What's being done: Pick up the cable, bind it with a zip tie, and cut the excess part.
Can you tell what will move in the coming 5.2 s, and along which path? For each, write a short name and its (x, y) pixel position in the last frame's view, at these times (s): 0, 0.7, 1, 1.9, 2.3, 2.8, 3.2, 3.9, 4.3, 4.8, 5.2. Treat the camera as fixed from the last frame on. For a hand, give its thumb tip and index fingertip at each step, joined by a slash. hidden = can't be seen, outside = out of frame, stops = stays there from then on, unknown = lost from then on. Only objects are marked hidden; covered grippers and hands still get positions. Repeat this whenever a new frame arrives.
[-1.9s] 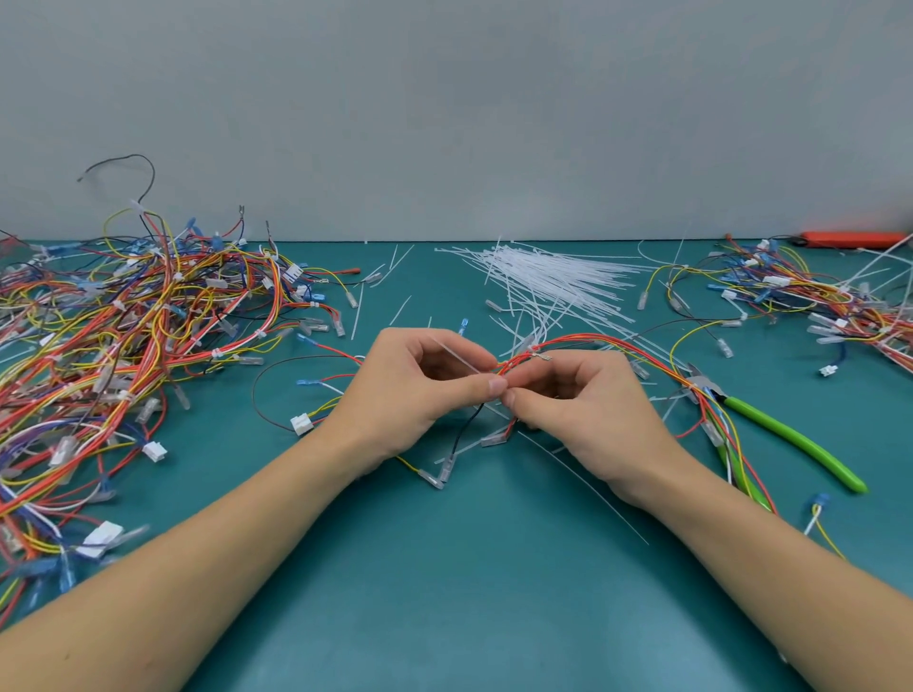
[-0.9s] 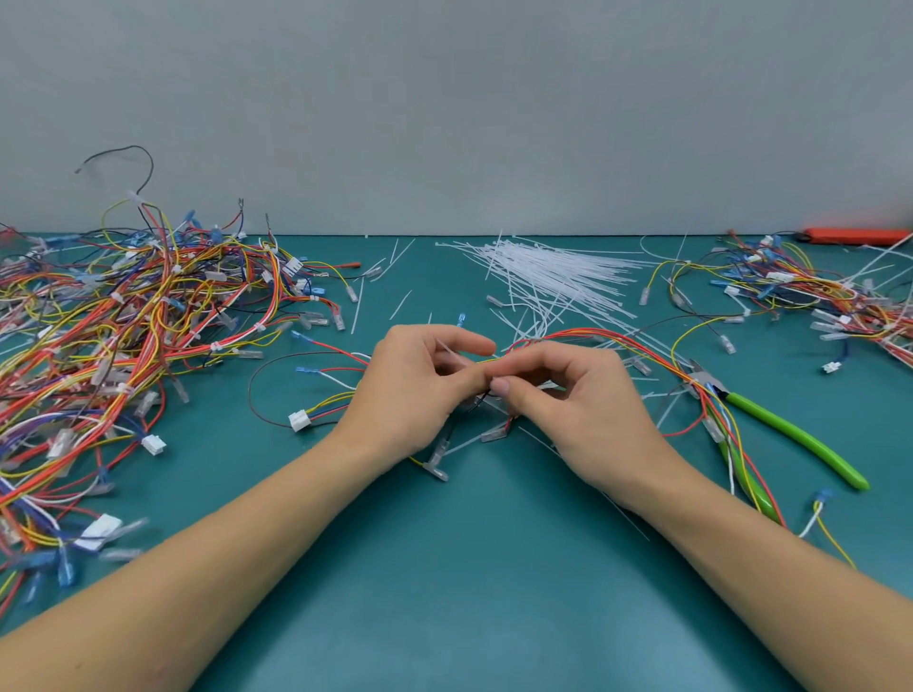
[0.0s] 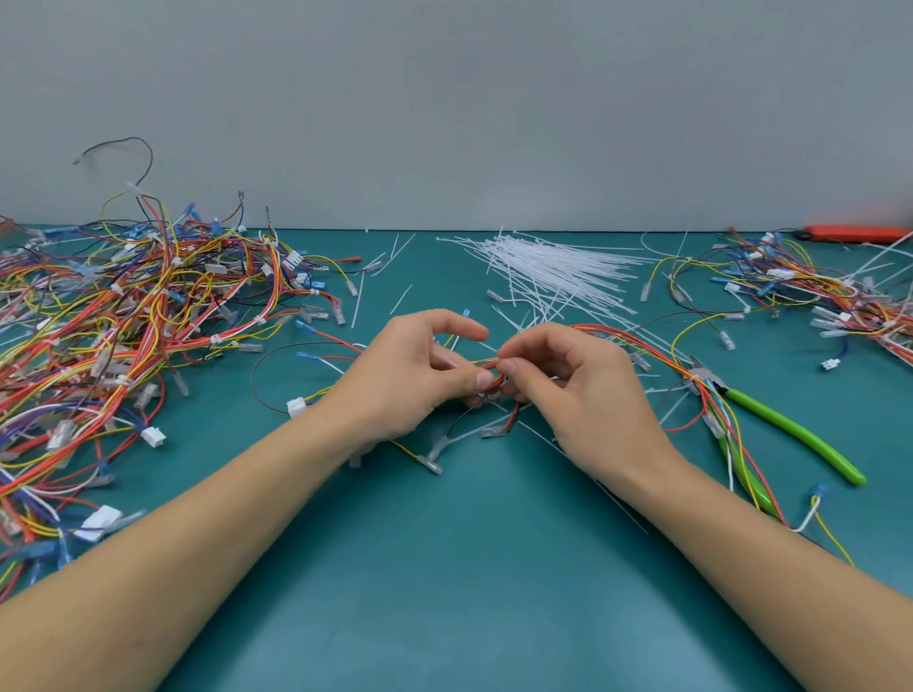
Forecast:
multicolored wire harness: (502, 365) (507, 372) (507, 374) (505, 373) (504, 376) (506, 376) (513, 372) (521, 366) (515, 354) (513, 355) (545, 338)
white zip tie: (488, 357) (501, 358) (502, 358) (501, 358) (501, 359) (500, 362) (503, 372) (532, 378) (516, 360) (513, 376) (518, 355)
left hand: (490, 377)/(483, 339) (489, 367)/(497, 363) (485, 369)/(498, 367) (484, 365)/(496, 366) (484, 366)/(496, 367) (494, 373)/(497, 363) (507, 391)/(511, 370) (508, 375)/(513, 376) (494, 377)/(494, 380) (499, 392)/(496, 397) (506, 383)/(509, 375)
right hand: (508, 362)/(502, 362) (506, 370)/(508, 356) (514, 367)/(511, 357) (516, 368)/(512, 356) (515, 368)/(511, 358) (507, 370)/(506, 361) (512, 371)/(509, 370) (515, 366)/(516, 372) (539, 345)/(538, 355) (537, 344)/(532, 357) (773, 380)/(768, 371)

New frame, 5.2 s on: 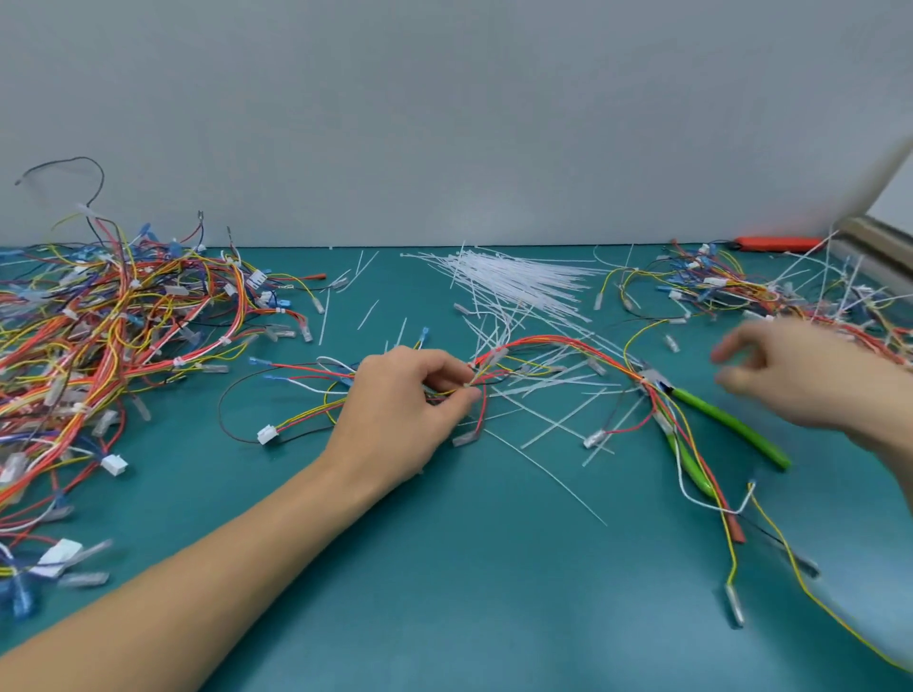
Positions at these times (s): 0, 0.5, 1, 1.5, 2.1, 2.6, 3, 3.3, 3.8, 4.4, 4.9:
multicolored wire harness: (506, 348) (505, 345) (471, 282) (453, 245) (489, 265) (524, 335) hidden hidden hidden hidden (494, 393)
white zip tie: (482, 365) (457, 337) (440, 240) (400, 199) hidden hidden hidden hidden hidden hidden hidden
green-handled cutters: (688, 418) (742, 408) (880, 333) (655, 370) (711, 320) (747, 291) hidden hidden hidden hidden (511, 310)
left hand: (472, 392)/(475, 385) (451, 385)/(454, 369) (348, 233)/(355, 222) (311, 222)/(309, 209) (359, 259)/(385, 233) (422, 375)/(454, 334) unknown
right hand: (711, 377)/(706, 370) (761, 412)/(768, 428) (887, 329)/(812, 354) (597, 403)/(604, 404) (678, 342)/(661, 360) (740, 311)/(691, 315) unknown

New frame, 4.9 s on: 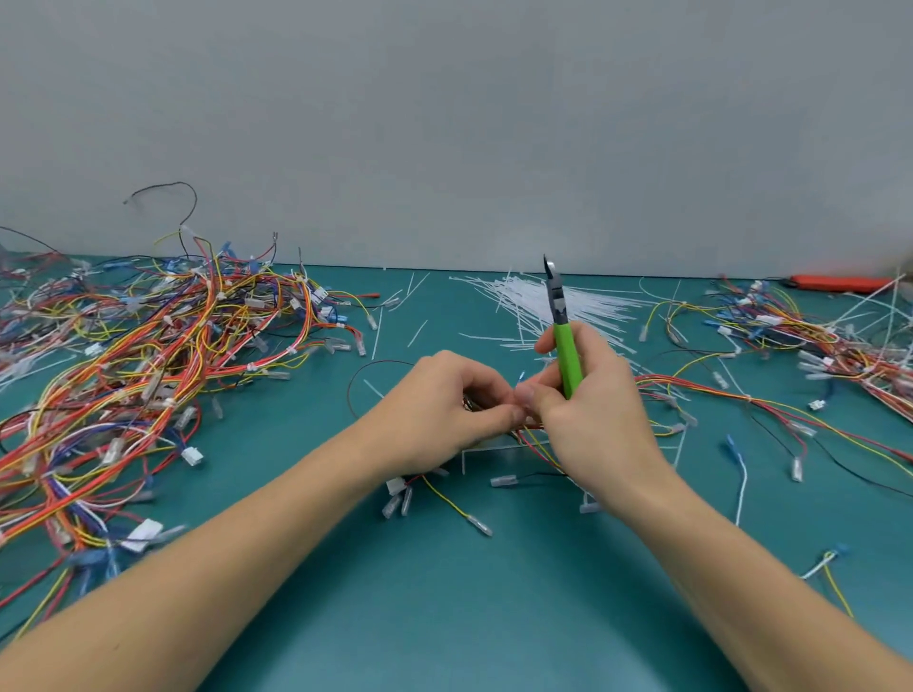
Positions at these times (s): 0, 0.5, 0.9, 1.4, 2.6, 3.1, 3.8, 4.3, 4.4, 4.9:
multicolored wire harness: (539, 417) (553, 383) (554, 384) (543, 387) (512, 369) (515, 373) (534, 383) (510, 386) (505, 388) (573, 366)
green-handled cutters: (565, 340) (637, 330) (646, 333) (624, 336) (568, 377) (557, 377) (632, 335) (564, 378) (545, 386) (651, 347)
left hand: (518, 412)/(515, 422) (479, 278)/(479, 305) (535, 388)/(536, 391) (531, 383)/(526, 379) (493, 346)/(499, 345) (496, 353)/(499, 345) (467, 347)/(477, 344) (476, 344)/(480, 347) (479, 345)/(483, 348) (486, 365)/(489, 378)
right hand: (528, 390)/(534, 354) (570, 346)/(602, 326) (576, 341)/(606, 323) (563, 352)/(584, 330) (553, 387)/(549, 397) (552, 379)/(566, 413) (602, 363)/(600, 337) (528, 424)/(529, 381) (515, 427)/(518, 392) (605, 350)/(613, 330)

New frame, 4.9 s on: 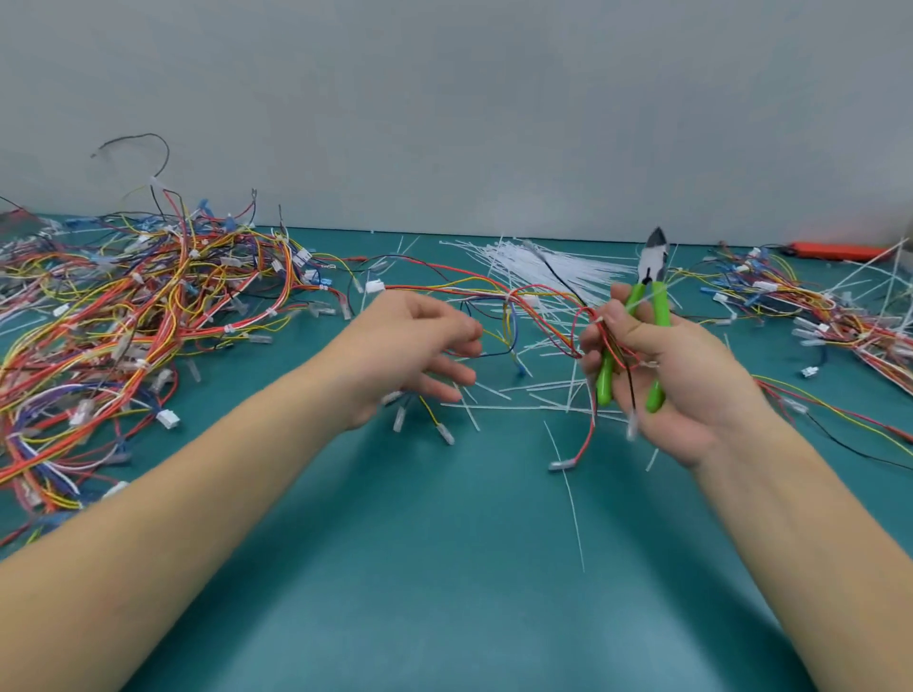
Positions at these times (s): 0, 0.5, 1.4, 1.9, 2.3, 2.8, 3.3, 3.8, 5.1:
multicolored wire harness: (564, 328) (582, 315) (557, 325) (538, 357) (537, 342) (519, 340) (516, 343) stops
green-handled cutters: (645, 307) (670, 316) (643, 310) (589, 318) (609, 291) (560, 339) (557, 343) (553, 340) (595, 288)
left hand: (473, 327)/(476, 340) (446, 389)/(401, 386) (430, 342)/(411, 347) (532, 364)/(532, 361) (501, 332)/(508, 340) (477, 317)/(482, 317) (479, 317)/(466, 323) (485, 320)/(477, 326) (470, 336)/(470, 335)
right hand: (597, 311)/(606, 290) (631, 297)/(644, 288) (601, 307)/(604, 287) (540, 338)/(541, 314) (588, 279)/(572, 301) (548, 344)/(553, 362) (547, 346)/(545, 360) (552, 342)/(541, 361) (601, 290)/(582, 321)

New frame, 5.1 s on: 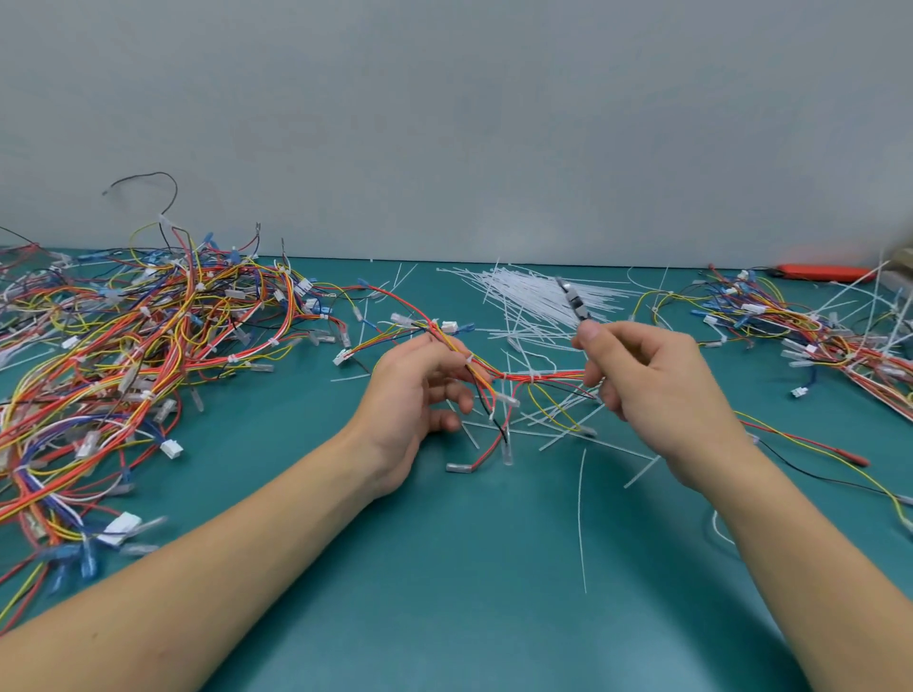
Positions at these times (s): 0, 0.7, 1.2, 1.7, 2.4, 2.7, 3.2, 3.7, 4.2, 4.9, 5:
multicolored wire harness: (511, 377) (502, 408) (508, 399) (521, 403) (502, 403) (497, 404) (528, 374) (529, 378) (519, 382) (513, 386) (504, 384)
green-handled cutters: (585, 317) (540, 373) (560, 359) (552, 363) (506, 392) (512, 384) (584, 343) (582, 348) (570, 346) (546, 342) (532, 351)
left hand: (465, 364)/(466, 363) (459, 373)/(451, 396) (447, 385)/(396, 370) (518, 411)/(508, 402) (497, 394)/(478, 393) (503, 401)/(501, 419) (410, 300)/(415, 302) (524, 378)/(526, 382) (507, 363)/(517, 361) (485, 358)/(495, 354) (482, 355)/(485, 348)
right hand: (590, 319)/(574, 348) (525, 396)/(529, 389) (538, 376)/(539, 368) (532, 380)/(532, 369) (509, 417)/(489, 379) (492, 409)/(493, 377) (534, 359)/(546, 341) (527, 360)/(541, 337) (527, 366)/(529, 345) (524, 354)/(515, 361) (526, 358)/(516, 375)

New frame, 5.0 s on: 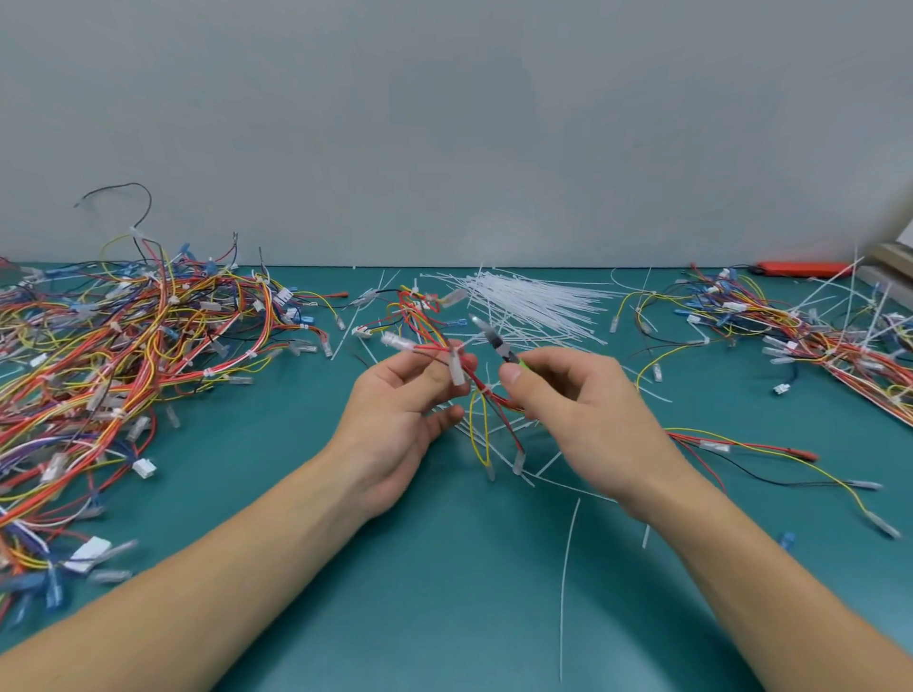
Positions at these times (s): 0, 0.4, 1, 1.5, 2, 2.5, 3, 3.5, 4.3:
green-handled cutters: (511, 357) (504, 380) (513, 356) (526, 372) (516, 389) (508, 396) (567, 351) (537, 365) (554, 362)
left hand: (462, 361)/(465, 354) (457, 367)/(468, 358) (460, 361)/(472, 357) (484, 389)/(496, 378) (491, 404)/(496, 408) (489, 407)/(495, 403) (453, 377)/(464, 370) (476, 416)/(486, 381) (501, 393)/(495, 382)
right hand: (505, 364)/(496, 382) (499, 385)/(499, 409) (509, 360)/(503, 396) (496, 378)/(496, 388) (491, 395)/(494, 407) (487, 399)/(493, 415) (542, 362)/(541, 360) (498, 384)/(507, 375) (514, 357)/(512, 344)

